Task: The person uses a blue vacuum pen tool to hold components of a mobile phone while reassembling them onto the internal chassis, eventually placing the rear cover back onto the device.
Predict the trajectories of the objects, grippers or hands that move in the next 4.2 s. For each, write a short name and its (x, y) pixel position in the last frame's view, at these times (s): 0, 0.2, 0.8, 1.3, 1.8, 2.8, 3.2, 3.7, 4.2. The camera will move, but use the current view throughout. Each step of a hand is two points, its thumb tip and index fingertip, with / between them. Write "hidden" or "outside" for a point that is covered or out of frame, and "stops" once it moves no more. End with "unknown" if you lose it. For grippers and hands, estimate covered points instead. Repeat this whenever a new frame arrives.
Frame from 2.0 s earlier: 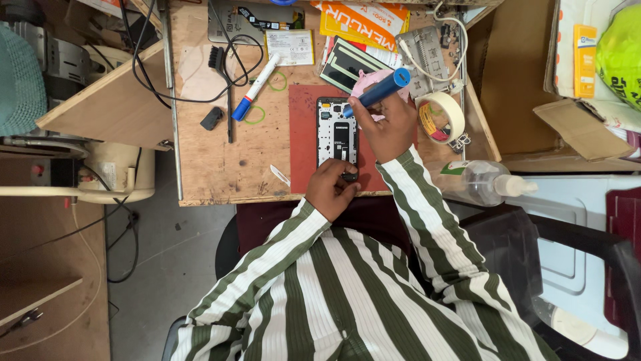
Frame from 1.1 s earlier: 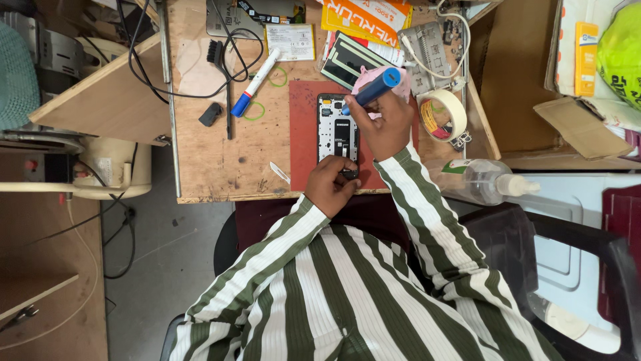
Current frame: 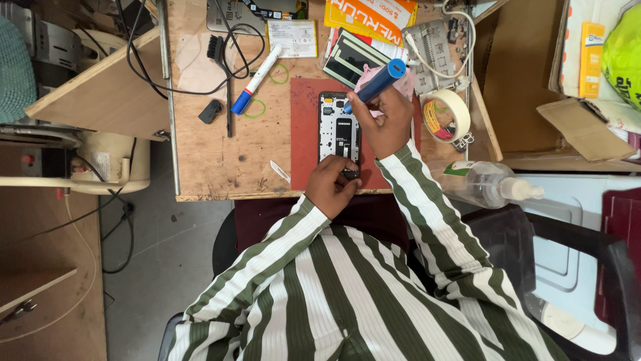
blue pen-shaped electric tool: (375, 86) (377, 86) (374, 86) (384, 84) (391, 89) (386, 86) (383, 86) (378, 85) (375, 83)
right hand: (351, 95)/(360, 93) (353, 94)/(361, 90) (349, 95)/(359, 91) (358, 93)/(367, 87) (365, 95)/(372, 89) (359, 92)/(368, 85) (358, 91)/(366, 87) (353, 92)/(363, 91) (351, 90)/(361, 92)

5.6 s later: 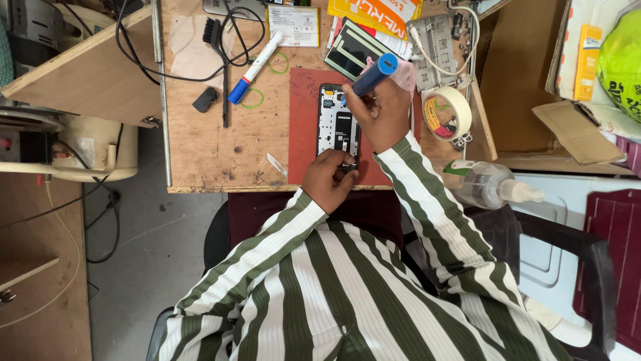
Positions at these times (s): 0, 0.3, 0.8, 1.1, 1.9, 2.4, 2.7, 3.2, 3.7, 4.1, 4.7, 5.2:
blue pen-shaped electric tool: (369, 80) (369, 80) (371, 79) (368, 82) (370, 79) (364, 84) (381, 78) (421, 112) (435, 115) (432, 118) (460, 154) (455, 158)
left hand: (354, 173)/(350, 162) (354, 173)/(350, 162) (354, 173)/(350, 162) (354, 173)/(350, 162) (354, 173)/(350, 163) (353, 172)/(349, 162) (352, 172)/(347, 161) (278, 106)/(278, 103) (273, 87)/(269, 91) (299, 104)/(298, 109) (325, 126)/(322, 110) (329, 128)/(326, 112)
right hand: (346, 89)/(356, 89) (346, 88)/(357, 89) (348, 86)/(359, 86) (345, 88)/(357, 88) (347, 89)/(356, 89) (342, 91)/(355, 91) (353, 84)/(364, 79) (387, 111)/(400, 105) (401, 111)/(411, 107) (399, 114)/(408, 112) (433, 149)/(435, 136) (424, 154)/(429, 139)

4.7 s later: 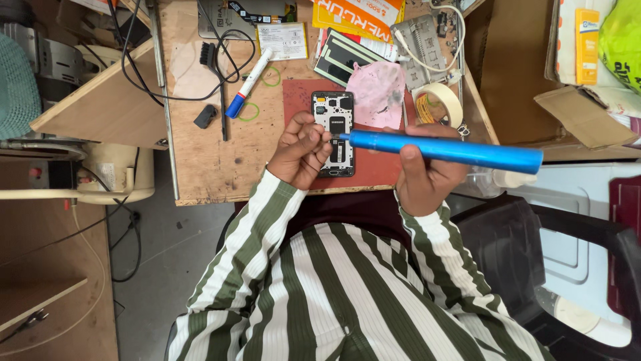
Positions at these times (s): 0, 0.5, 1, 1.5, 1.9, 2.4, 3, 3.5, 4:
blue pen-shaped electric tool: (436, 149) (430, 153) (429, 153) (445, 131) (376, 81) (369, 80) (361, 83) (360, 84) (354, 93)
left hand: (314, 133)/(310, 118) (317, 135)/(312, 120) (318, 135)/(313, 122) (336, 152)/(326, 144) (355, 175)/(345, 144) stops
right hand: (408, 146)/(410, 134) (399, 152)/(405, 138) (396, 152)/(403, 136) (411, 125)/(421, 115) (349, 89)/(356, 86) (345, 89)/(353, 81) (339, 91)/(349, 91) (338, 93)/(347, 93) (335, 99)/(345, 96)

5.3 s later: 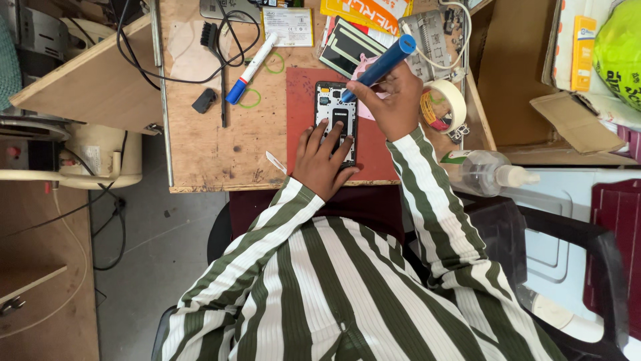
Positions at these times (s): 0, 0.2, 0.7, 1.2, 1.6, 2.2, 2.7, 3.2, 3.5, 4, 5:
blue pen-shaped electric tool: (380, 68) (384, 66) (362, 70) (385, 72) (425, 93) (439, 102) (437, 103) (435, 102) (433, 103) (437, 107) (439, 120)
opened Samsung phone: (335, 124) (336, 124) (335, 124) (335, 123) (347, 124) (364, 126) stops
left hand: (357, 171)/(348, 139) (356, 171)/(348, 140) (358, 170)/(349, 138) (358, 171)/(350, 138) (367, 170)/(361, 139) (344, 149)/(307, 114) (350, 154)/(331, 131) (372, 167)/(357, 153) (371, 169)/(358, 156) (238, 116)/(238, 112) (226, 95)/(210, 79)
right hand: (351, 85)/(368, 65) (356, 81)/(368, 68) (341, 84)/(356, 64) (357, 81)/(368, 69) (392, 86)/(412, 78) (407, 95)/(427, 88) (405, 95)/(425, 88) (403, 96)/(422, 90) (402, 96)/(420, 90) (404, 101)/(426, 92) (406, 113)/(428, 103)

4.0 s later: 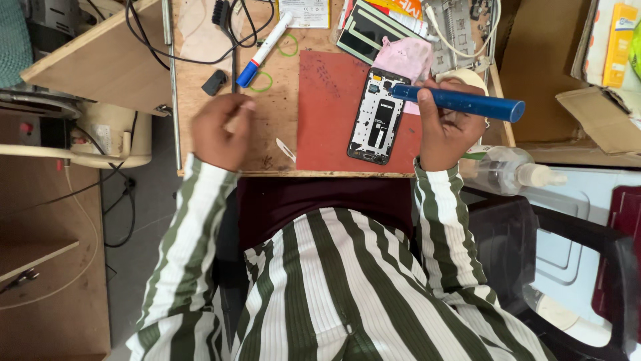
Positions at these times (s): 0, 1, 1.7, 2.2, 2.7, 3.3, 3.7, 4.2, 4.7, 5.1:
blue pen-shaped electric tool: (458, 101) (460, 117) (453, 122) (463, 122) (452, 104) (430, 111) (427, 112) (431, 113) (428, 113) (426, 116)
opened Samsung phone: (379, 116) (379, 116) (379, 116) (379, 116) (379, 116) (347, 114) (344, 113) (342, 112) stops
white marker with blue cap: (265, 50) (267, 50) (327, 118) (270, 94) stops
left hand: (247, 104)/(248, 99) (236, 81)/(220, 63) (308, 137)/(300, 125) (261, 118)/(248, 108) (345, 163)/(334, 142) (341, 169)/(333, 148) (340, 168)/(331, 148) (337, 166)/(328, 148) (334, 163)/(324, 148) (332, 159)/(318, 140)
right hand: (423, 93)/(447, 86) (425, 107)/(449, 97) (418, 111)/(441, 102) (432, 111)/(449, 106) (424, 101)/(447, 89) (405, 104)/(414, 102) (403, 106)/(413, 102) (409, 104)/(414, 106) (409, 105)/(415, 106) (405, 107)/(409, 112)

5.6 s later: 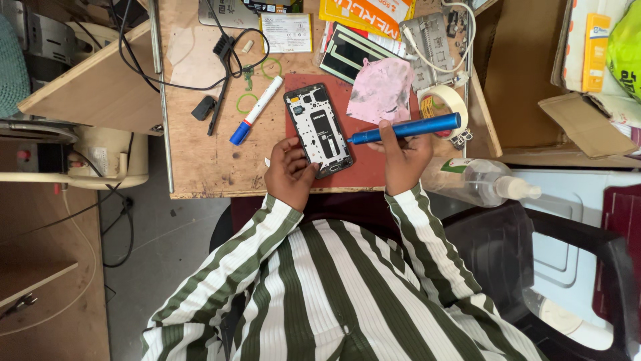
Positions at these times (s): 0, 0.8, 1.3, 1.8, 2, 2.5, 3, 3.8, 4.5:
blue pen-shaped electric tool: (406, 129) (413, 125) (411, 99) (383, 70) (403, 59) (515, 35) (418, 23) (375, 63) (369, 64)
opened Samsung phone: (319, 131) (324, 135) (328, 140) stops
pink cloth: (381, 90) (381, 90) (381, 90) (369, 93) (376, 84) (471, 12) (408, 4) (394, 17) (394, 17)
left hand: (315, 167)/(295, 140) (314, 170)/(303, 144) (315, 171)/(308, 146) stops
right hand: (386, 123)/(392, 126) (394, 118)/(401, 119) (401, 114)/(410, 113) (379, 79)/(388, 75) (392, 64)/(400, 63) (498, 6)/outside (410, 30)/outside (370, 81)/(385, 51) (359, 79)/(385, 49)

